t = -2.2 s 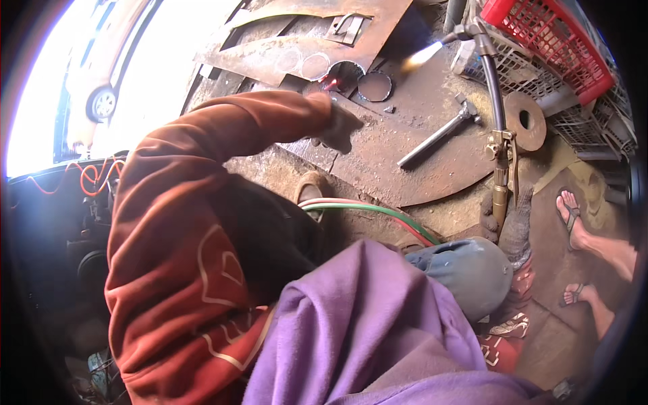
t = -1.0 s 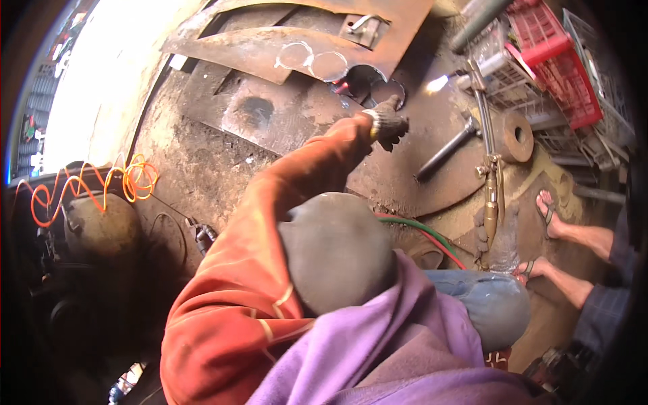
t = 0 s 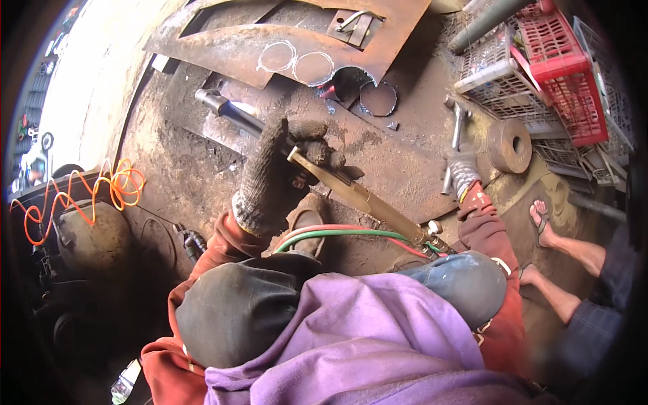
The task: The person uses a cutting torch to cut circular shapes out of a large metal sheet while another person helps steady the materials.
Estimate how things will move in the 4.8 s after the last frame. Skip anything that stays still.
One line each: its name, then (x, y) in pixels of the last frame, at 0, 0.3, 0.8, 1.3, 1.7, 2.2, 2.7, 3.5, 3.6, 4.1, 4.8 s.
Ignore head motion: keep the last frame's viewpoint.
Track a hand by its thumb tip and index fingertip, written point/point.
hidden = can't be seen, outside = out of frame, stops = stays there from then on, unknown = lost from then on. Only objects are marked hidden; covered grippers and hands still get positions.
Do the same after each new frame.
brass cutting torch with hoses: (306, 162) (301, 154) (311, 159) (308, 158) (304, 156) (311, 159) (298, 160) (302, 162) (300, 161) (419, 132) (399, 114)
metal ball-peen hammer: (456, 140) (422, 93) (426, 125) (438, 133) (449, 144) (445, 147) (440, 152) stops
round cut steel disc: (378, 98) (378, 98) (378, 98) (378, 98) (378, 98) (378, 104) (394, 107) stops
left hand: (278, 120)/(322, 124) (269, 121)/(311, 120) (279, 123)/(325, 124) (275, 126)/(318, 126) (271, 124)/(316, 124) (282, 128)/(326, 130) (264, 127)/(311, 127) (271, 126)/(315, 127) (275, 128)/(318, 130) (409, 79)/(423, 100) (395, 152)/(409, 152)
right hand: (443, 147)/(446, 152) (419, 114)/(426, 112) (421, 138)/(427, 136) (436, 152)/(441, 152) (452, 166)/(458, 164) (383, 119)/(381, 117) (489, 171)/(487, 168) (432, 135)/(441, 133) (439, 158)/(452, 155) (464, 149)/(430, 201) (439, 156)/(401, 192)

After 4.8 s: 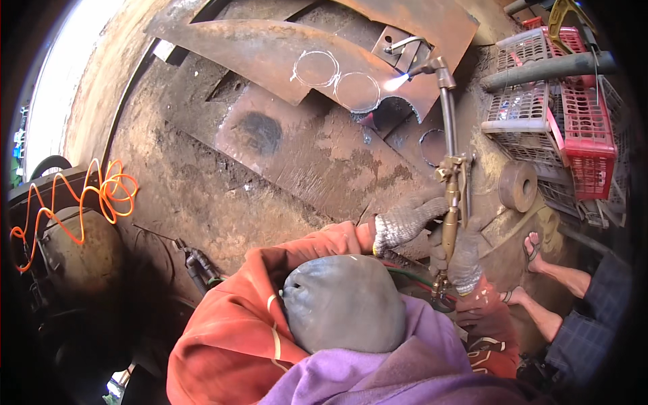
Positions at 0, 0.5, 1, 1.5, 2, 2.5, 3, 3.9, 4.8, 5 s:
brass cutting torch with hoses: (453, 170) (434, 176) (430, 179) (427, 180) stops
left hand: (447, 209)/(455, 207) (433, 208)/(442, 206) (430, 210)/(438, 207) (427, 212)/(435, 208) (428, 224)/(436, 209) (425, 210)/(432, 206) stops
right hand: (483, 217)/(441, 240) (464, 217)/(431, 244) (457, 218)/(429, 243) (453, 219)/(425, 244) (450, 218)/(425, 245) (447, 217)/(424, 242) (447, 220)/(423, 239) (444, 218)/(423, 241) stops

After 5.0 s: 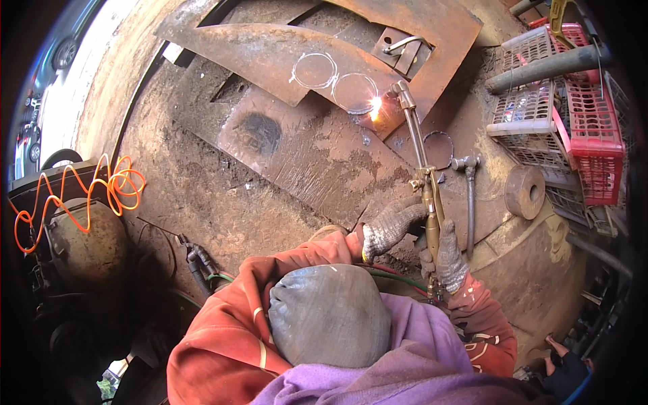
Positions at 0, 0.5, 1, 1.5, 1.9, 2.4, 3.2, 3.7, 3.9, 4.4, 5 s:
right hand: (449, 219)/(425, 246) (446, 217)/(425, 246) (451, 219)/(424, 242) (446, 219)/(422, 238) (444, 217)/(422, 243) (444, 217)/(424, 244) (442, 216)/(422, 241) (440, 216)/(419, 233) (441, 217)/(421, 234) (442, 214)/(422, 240) (440, 215)/(420, 235)

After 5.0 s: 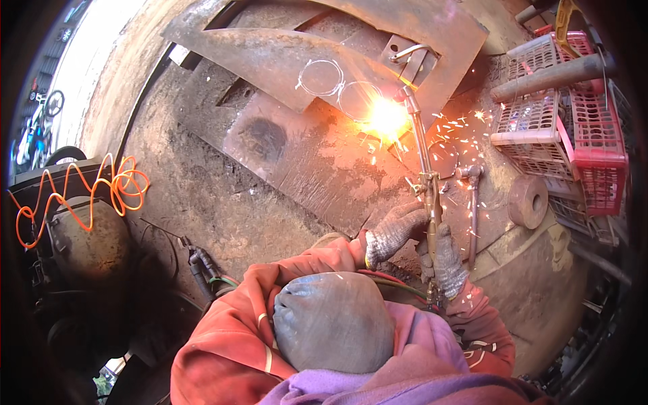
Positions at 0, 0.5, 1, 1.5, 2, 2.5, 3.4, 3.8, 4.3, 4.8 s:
brass cutting torch with hoses: (429, 185) (429, 185) (429, 184) (428, 184) (428, 183) (428, 182) (427, 181) (427, 179) (435, 179) (442, 193)
left hand: (428, 217)/(436, 214) (430, 213)/(438, 211) (430, 214)/(438, 211) (429, 212)/(437, 210) (430, 210)/(437, 210) (427, 210)/(436, 209) (426, 208)/(435, 209) (425, 210)/(433, 207) (432, 212)/(440, 209) (440, 222)/(448, 222)
right hand: (444, 224)/(423, 243) (443, 223)/(423, 237) (443, 223)/(423, 240) (441, 223)/(421, 238) (441, 222)/(421, 230) (441, 221)/(421, 239) (439, 219)/(420, 235) (439, 218)/(420, 231) (456, 226)/(424, 243) (469, 236)/(428, 243)

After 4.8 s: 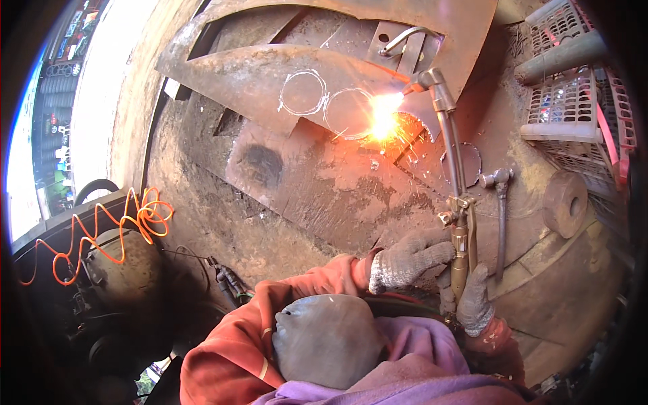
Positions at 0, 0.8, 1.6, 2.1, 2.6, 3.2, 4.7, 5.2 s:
brass cutting torch with hoses: (459, 213) (446, 214) (446, 201) (446, 201) (444, 201) (445, 200) (444, 197) (443, 194)
left hand: (451, 252)/(463, 248) (441, 261)/(456, 244) (436, 257)/(451, 239) (435, 254)/(449, 236) (435, 249)/(448, 232) (436, 247)/(449, 232) (438, 239)/(451, 228) (437, 236)/(449, 226)
right hand: (487, 267)/(444, 267) (466, 259)/(442, 268) (461, 251)/(442, 249) (462, 253)/(444, 247) (462, 252)/(444, 255) (461, 250)/(438, 253) (459, 243)/(437, 244) (459, 240)/(437, 247)

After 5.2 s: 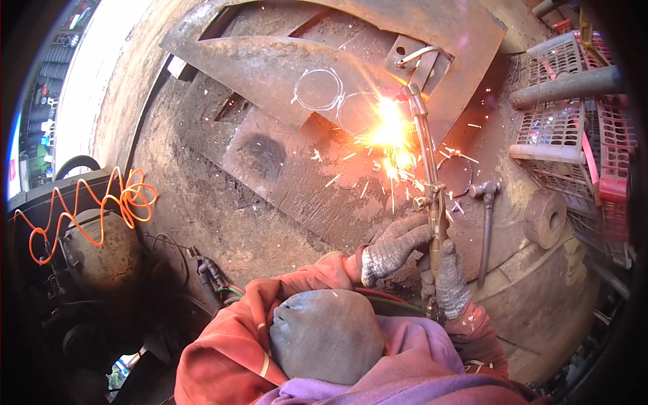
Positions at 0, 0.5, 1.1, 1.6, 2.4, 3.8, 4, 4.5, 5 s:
right hand: (449, 240)/(425, 247) (446, 241)/(425, 245) (446, 241)/(423, 247) (450, 245)/(424, 243) (436, 244)/(420, 235) (438, 239)/(418, 230) stops

